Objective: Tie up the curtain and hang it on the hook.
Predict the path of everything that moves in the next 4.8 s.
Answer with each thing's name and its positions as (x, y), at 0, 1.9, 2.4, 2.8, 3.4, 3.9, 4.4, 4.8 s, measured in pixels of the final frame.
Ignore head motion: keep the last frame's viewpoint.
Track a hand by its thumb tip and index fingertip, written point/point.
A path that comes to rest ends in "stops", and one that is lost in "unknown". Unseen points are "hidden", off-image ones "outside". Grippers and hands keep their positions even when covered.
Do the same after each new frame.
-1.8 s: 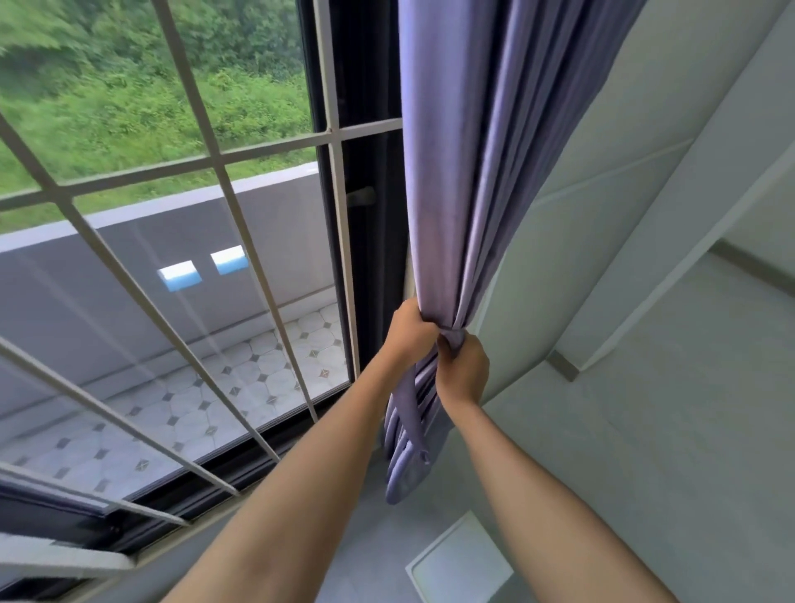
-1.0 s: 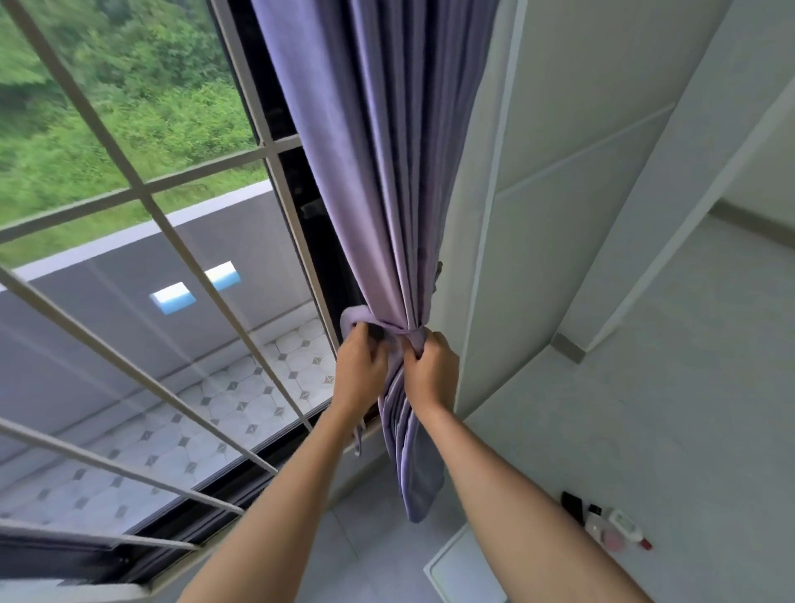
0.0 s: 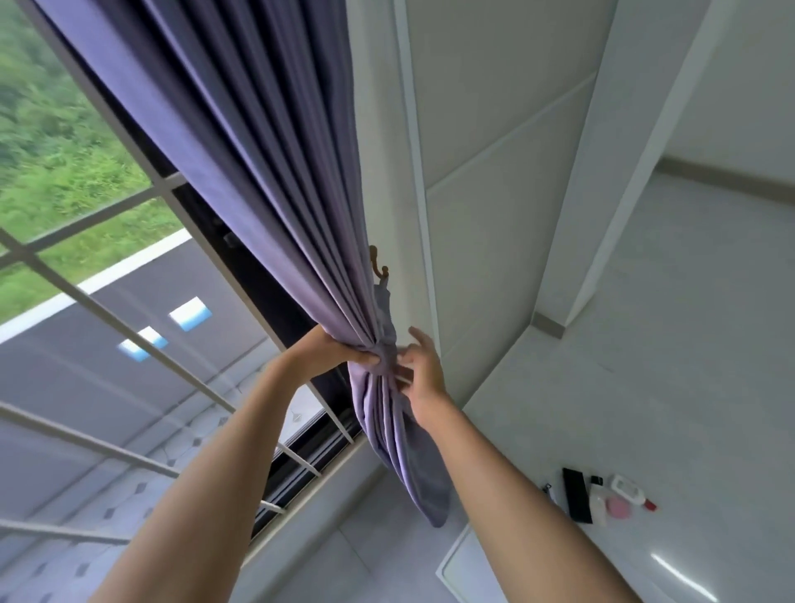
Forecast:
purple pleated curtain: (311, 211) (341, 223) (339, 227) (322, 234) (318, 235) (292, 229) (319, 226) (300, 204)
purple fabric tieback strap: (384, 348) (415, 350) (435, 379) (424, 427) (379, 381) (350, 375) (376, 367) (379, 356)
left hand: (378, 363)/(375, 331) (396, 365)/(379, 354) (401, 368)/(368, 348) (391, 375)/(383, 395) (355, 394)/(354, 393) (307, 383)/(314, 376) (331, 359)/(344, 355) (389, 378)/(387, 350)
right hand: (396, 353)/(395, 334) (437, 348)/(426, 346) (451, 379)/(453, 379) (401, 413)/(397, 408) (375, 397)/(401, 329) (362, 384)/(373, 342) (378, 378)/(384, 347) (379, 370)/(381, 351)

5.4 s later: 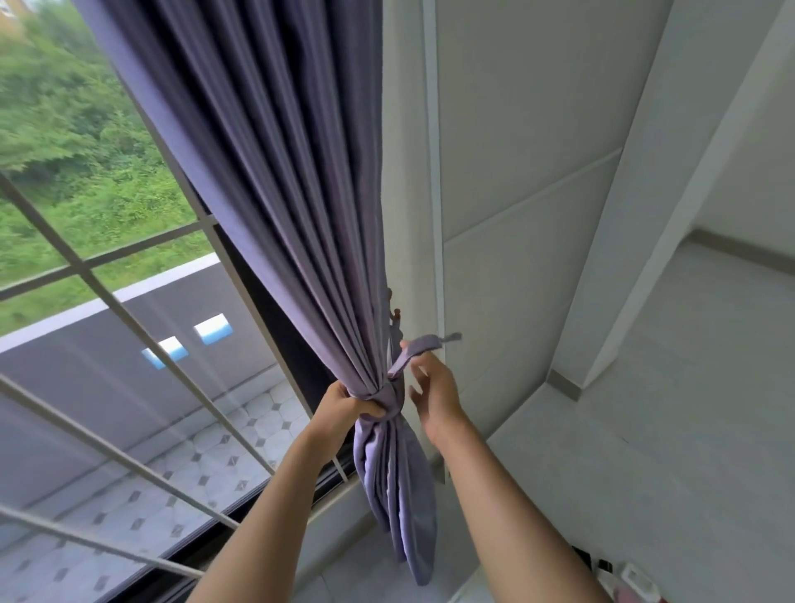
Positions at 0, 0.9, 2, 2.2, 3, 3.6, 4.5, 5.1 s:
purple pleated curtain: (323, 249) (296, 230) (310, 235) (306, 235) (287, 223) (280, 186) (301, 201) (315, 232)
purple fabric tieback strap: (390, 388) (362, 377) (365, 370) (363, 372) (345, 385) (351, 389) stops
left hand: (379, 418)/(385, 395) (379, 378)/(353, 355) (371, 365)/(342, 359) (368, 364)/(350, 362) (324, 371)/(328, 377) (316, 356)/(317, 371) (325, 418)/(330, 409) (337, 425)/(340, 436)
right hand: (407, 364)/(396, 347) (388, 315)/(381, 326) (398, 315)/(399, 310) (395, 319)/(395, 318) (346, 372)/(339, 368) (346, 296)/(337, 288) (365, 432)/(375, 423) (374, 436)/(376, 423)

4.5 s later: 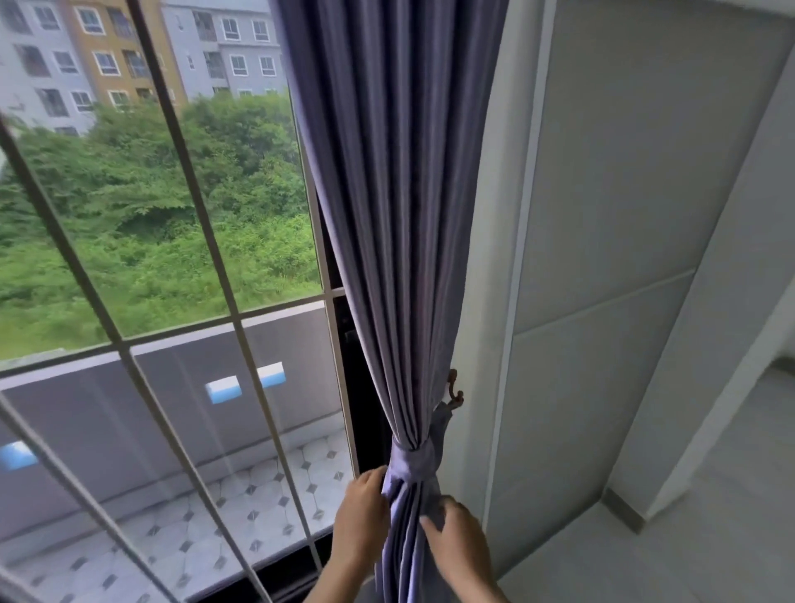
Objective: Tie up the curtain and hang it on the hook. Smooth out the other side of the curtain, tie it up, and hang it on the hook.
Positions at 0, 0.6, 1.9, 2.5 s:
purple pleated curtain: (404, 286) (409, 312) (412, 324) (422, 308)
left hand: (385, 487)/(390, 479) (392, 497)/(393, 510) (396, 511)/(392, 514) (216, 577)/(206, 550)
right hand: (420, 511)/(428, 504) (427, 518)/(429, 505) (435, 519)/(437, 521) (286, 570)/(306, 569)

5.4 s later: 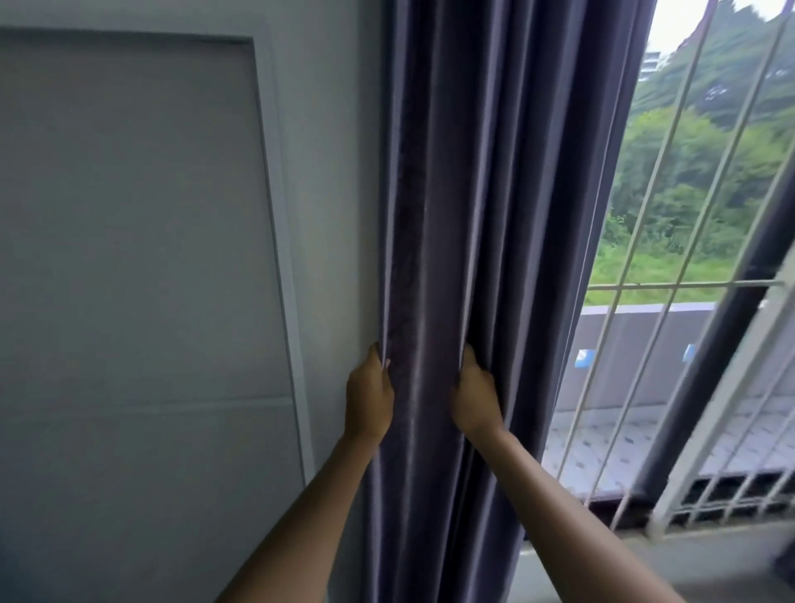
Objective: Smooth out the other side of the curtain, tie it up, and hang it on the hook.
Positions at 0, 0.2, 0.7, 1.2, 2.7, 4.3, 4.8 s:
purple pleated curtain: (478, 298) (476, 315) (477, 313) (472, 313) (481, 328) (482, 315) (479, 326)
left hand: (384, 359)/(391, 341) (386, 407)/(396, 383) (407, 373)/(403, 337) (405, 366)/(409, 342) (441, 363)/(440, 350) (447, 370)/(437, 356) (436, 376)/(439, 377)
right hand: (455, 378)/(450, 344) (456, 432)/(451, 397) (419, 485)/(442, 431) (414, 481)/(403, 446) (432, 453)/(432, 455) unknown

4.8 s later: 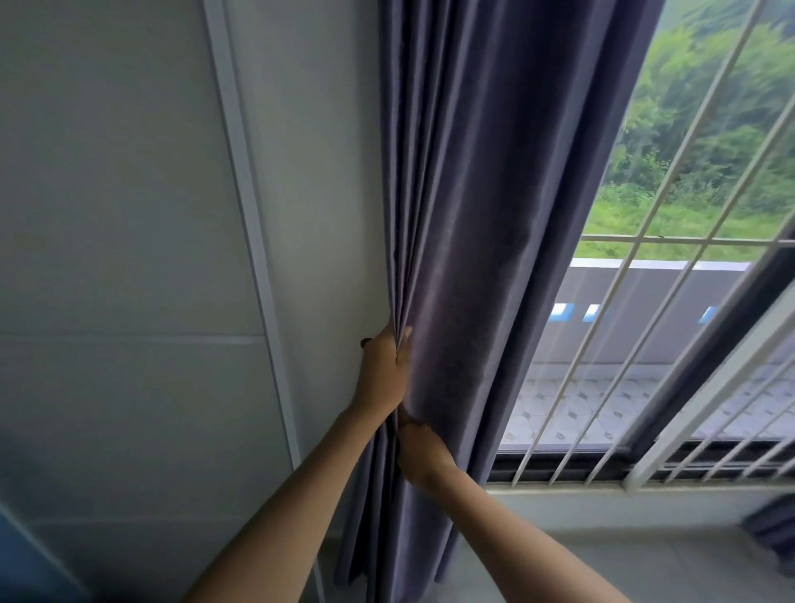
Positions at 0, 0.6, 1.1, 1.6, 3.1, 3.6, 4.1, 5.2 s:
purple pleated curtain: (470, 274) (463, 273) (465, 273) (467, 272) (439, 267) (442, 262) (460, 270) (471, 274)
left hand: (408, 326)/(414, 327) (407, 329)/(410, 334) (404, 330)/(412, 338) (411, 328)/(416, 328) (414, 348)/(418, 325) (432, 359)/(426, 311) (456, 356)/(457, 329) (497, 352)/(494, 352)
right hand: (400, 440)/(397, 408) (534, 214)/(553, 169) (461, 358)/(452, 321) (412, 400)/(408, 387) (442, 396)/(419, 370) (426, 427)/(419, 430) (433, 403)/(436, 385) (503, 449)/(480, 426)

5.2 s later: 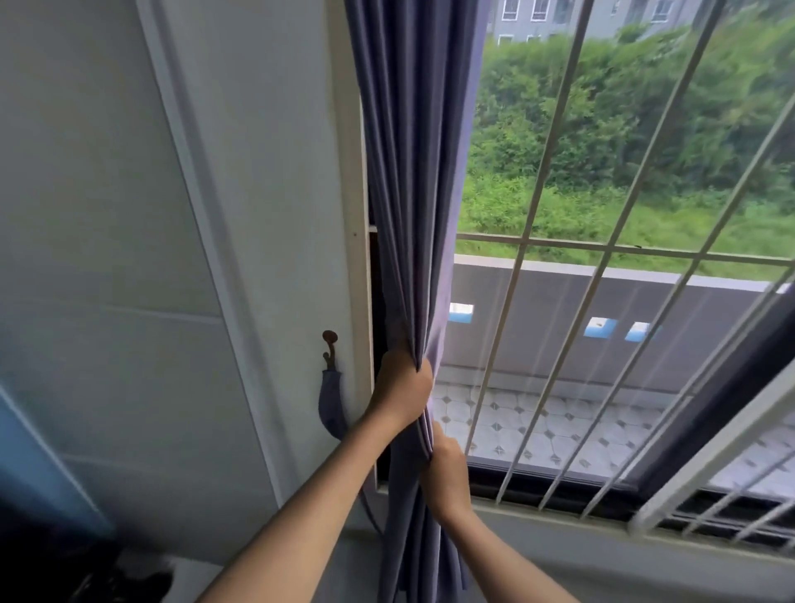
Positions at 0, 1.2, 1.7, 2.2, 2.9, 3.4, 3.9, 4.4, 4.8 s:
purple pleated curtain: (416, 274) (430, 272) (427, 271) (420, 267) (427, 272) (432, 274) (443, 280) (431, 294) (398, 305)
left hand: (417, 356)/(419, 356) (407, 380)/(396, 333) (456, 334)/(408, 301) (427, 317)/(417, 343) (409, 391)/(395, 356) (415, 387)/(400, 350) (417, 403)/(420, 381) (409, 398)/(404, 385) (373, 423)/(369, 408)
right hand: (437, 459)/(417, 431) (417, 463)/(409, 455) (424, 464)/(416, 452) (423, 415)/(408, 390) (430, 481)/(416, 480) (426, 475)/(409, 455) (432, 472)/(419, 457) (427, 465)/(415, 441) (418, 492)/(402, 474)

